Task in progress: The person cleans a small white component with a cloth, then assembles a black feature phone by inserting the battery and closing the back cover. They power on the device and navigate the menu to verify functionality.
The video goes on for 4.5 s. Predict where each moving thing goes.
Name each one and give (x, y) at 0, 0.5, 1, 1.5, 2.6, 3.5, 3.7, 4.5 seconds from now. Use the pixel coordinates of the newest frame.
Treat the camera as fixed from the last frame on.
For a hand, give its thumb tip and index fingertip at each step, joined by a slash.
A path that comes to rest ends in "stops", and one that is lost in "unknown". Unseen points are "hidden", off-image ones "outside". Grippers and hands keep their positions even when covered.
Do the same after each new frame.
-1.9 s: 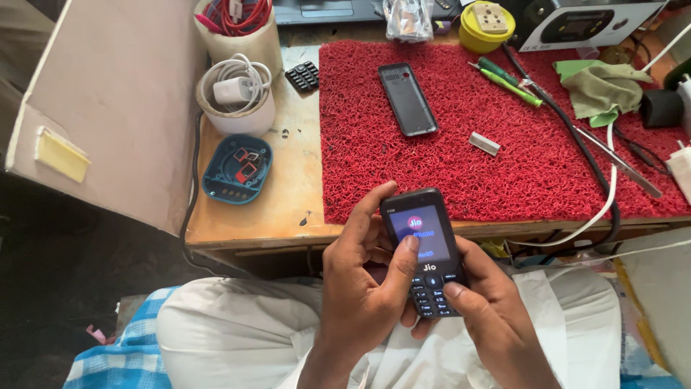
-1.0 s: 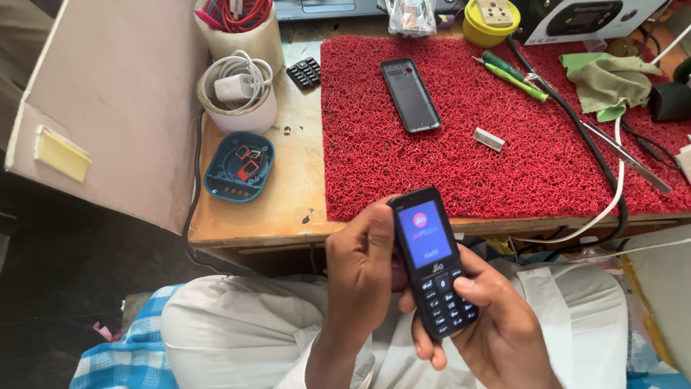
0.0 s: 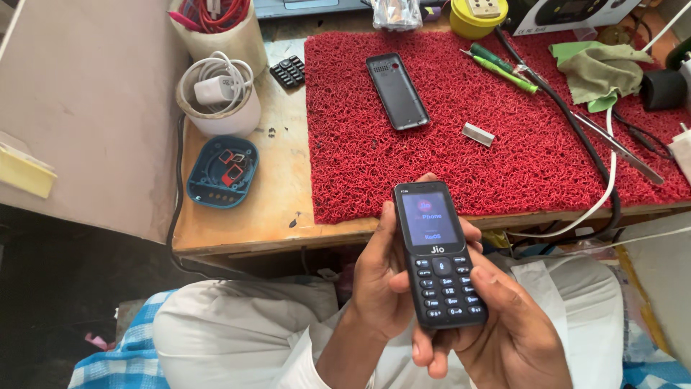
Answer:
black Jio feature phone: (438, 252) (438, 260) (434, 261) (439, 254) (424, 191) (393, 160) stops
left hand: (381, 203)/(447, 195) (387, 210)/(458, 207) (377, 211)/(476, 245) (383, 207)/(474, 239) (407, 212)/(416, 178) (412, 182)/(389, 144) stops
right hand: (491, 270)/(427, 241) (472, 293)/(430, 255) (465, 295)/(437, 247) (471, 282)/(434, 250) (483, 203)/(468, 174) (468, 151)/(475, 138) stops

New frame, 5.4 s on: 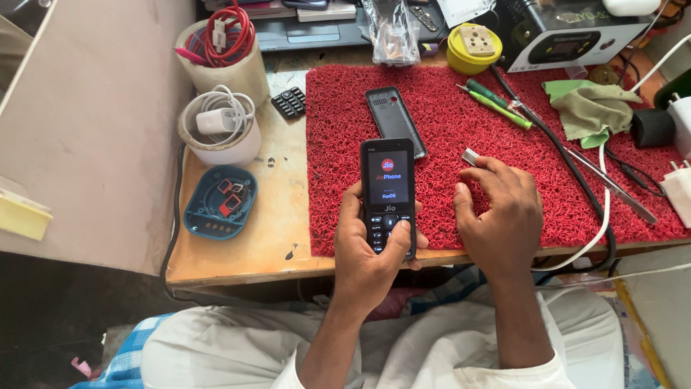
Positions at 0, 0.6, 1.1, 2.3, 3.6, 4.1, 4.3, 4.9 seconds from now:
black Jio feature phone: (389, 200) (390, 200) (389, 200) (389, 201) (388, 201) (395, 195) (423, 205) (401, 203)
left hand: (407, 221)/(386, 181) (405, 221)/(385, 181) (406, 221)/(385, 182) (407, 222)/(386, 184) (405, 223)/(384, 184) (412, 218)/(381, 167) (425, 223)/(409, 184) (417, 223)/(378, 173)

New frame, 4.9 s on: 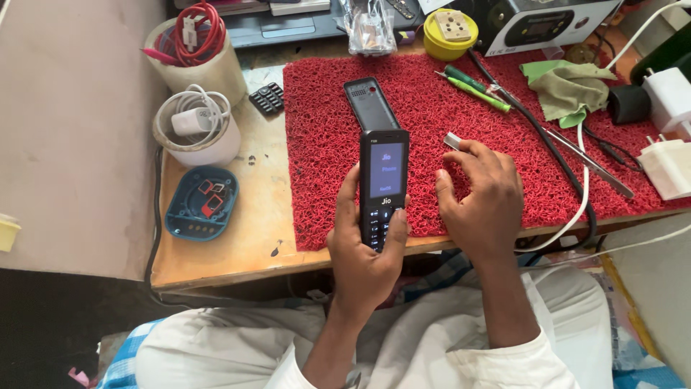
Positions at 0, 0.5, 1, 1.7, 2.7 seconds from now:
black Jio feature phone: (383, 192) (376, 190) (368, 190) (359, 189) (362, 187)
left hand: (400, 212)/(359, 164) (393, 211)/(355, 163) (382, 210)/(356, 163) (372, 207)/(353, 163) (379, 207)/(349, 159)

